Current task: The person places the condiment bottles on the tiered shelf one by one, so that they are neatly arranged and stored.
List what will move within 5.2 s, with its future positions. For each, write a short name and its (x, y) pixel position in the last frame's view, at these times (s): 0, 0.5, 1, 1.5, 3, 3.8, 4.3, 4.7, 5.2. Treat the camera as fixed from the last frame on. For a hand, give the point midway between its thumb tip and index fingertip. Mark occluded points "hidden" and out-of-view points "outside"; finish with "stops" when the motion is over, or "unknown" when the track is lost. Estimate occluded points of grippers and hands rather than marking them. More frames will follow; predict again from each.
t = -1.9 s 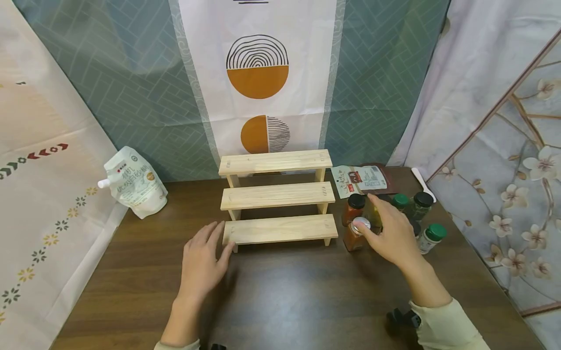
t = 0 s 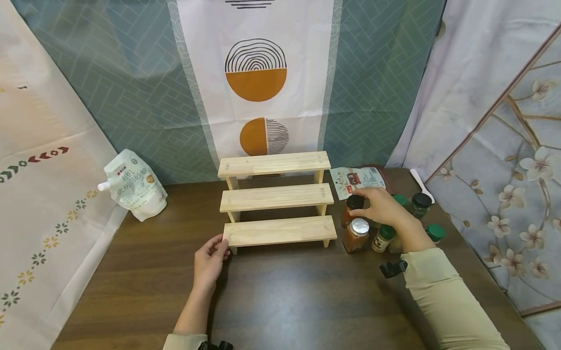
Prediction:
black-lidded jar of red spice: (352, 211) (352, 211) (356, 195) (357, 180) (314, 155) (286, 150) (264, 148) (250, 148) (238, 152)
right hand: (349, 203) (349, 201) (355, 185) (357, 167) (311, 141) (281, 136) (257, 134) (240, 135) (228, 136)

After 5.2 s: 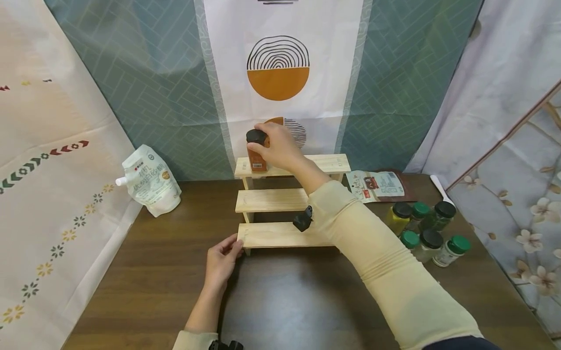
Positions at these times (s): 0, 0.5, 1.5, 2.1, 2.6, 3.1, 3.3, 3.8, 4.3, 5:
right hand: (248, 135) (252, 133) (284, 157) (311, 167) (327, 173) (349, 176) (356, 177) (375, 180) (391, 185) (393, 200)

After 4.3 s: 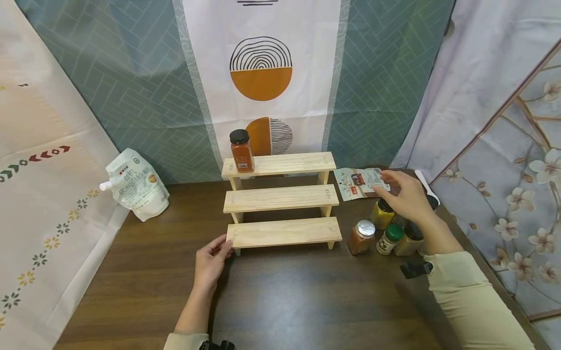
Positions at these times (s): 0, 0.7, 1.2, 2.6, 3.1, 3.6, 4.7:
black-lidded jar of yellow spice: (381, 214) (381, 214) (385, 212) (365, 165) (350, 157) (337, 150) (298, 146)
right hand: (376, 180) (379, 195) (380, 206) (364, 152) (349, 143) (335, 136) (292, 131)

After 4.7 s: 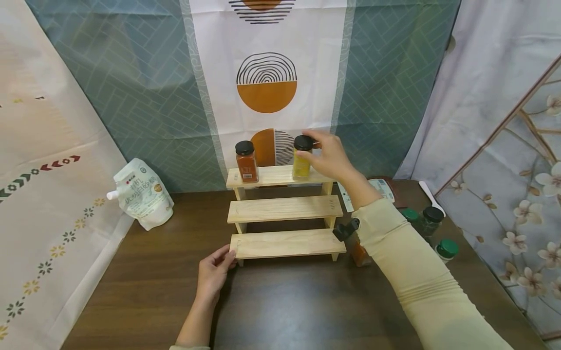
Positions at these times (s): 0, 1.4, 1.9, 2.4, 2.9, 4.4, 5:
black-lidded jar of yellow spice: (302, 157) (284, 160) stops
right hand: (296, 143) (276, 146) (294, 152) (327, 167) (352, 173) (404, 197) (403, 209)

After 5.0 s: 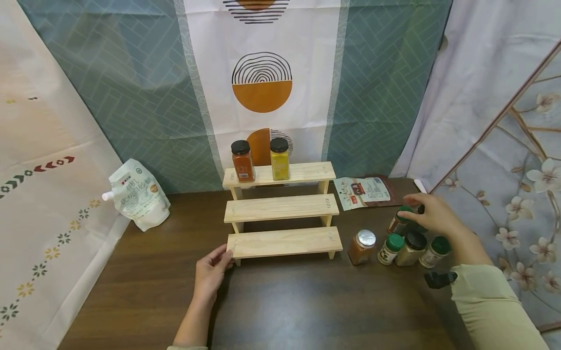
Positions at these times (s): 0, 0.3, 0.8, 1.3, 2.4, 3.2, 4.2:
green-capped bottle of red spice: (401, 220) (400, 219) (398, 218) (392, 201) (371, 176) (347, 162) (318, 155)
right hand: (399, 207) (398, 213) (399, 210) (392, 192) (371, 165) (346, 148) (313, 142)

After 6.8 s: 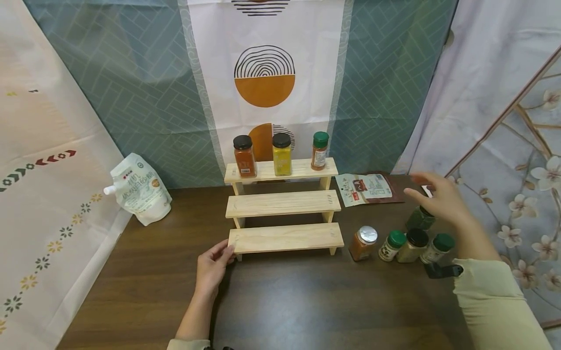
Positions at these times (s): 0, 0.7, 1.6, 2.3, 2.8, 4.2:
black-lidded jar of green herbs: (421, 218) (421, 216) (419, 215) (400, 196) (379, 190) (319, 190)
right hand: (406, 183) (417, 206) (419, 204) (401, 182) (377, 175) (311, 175)

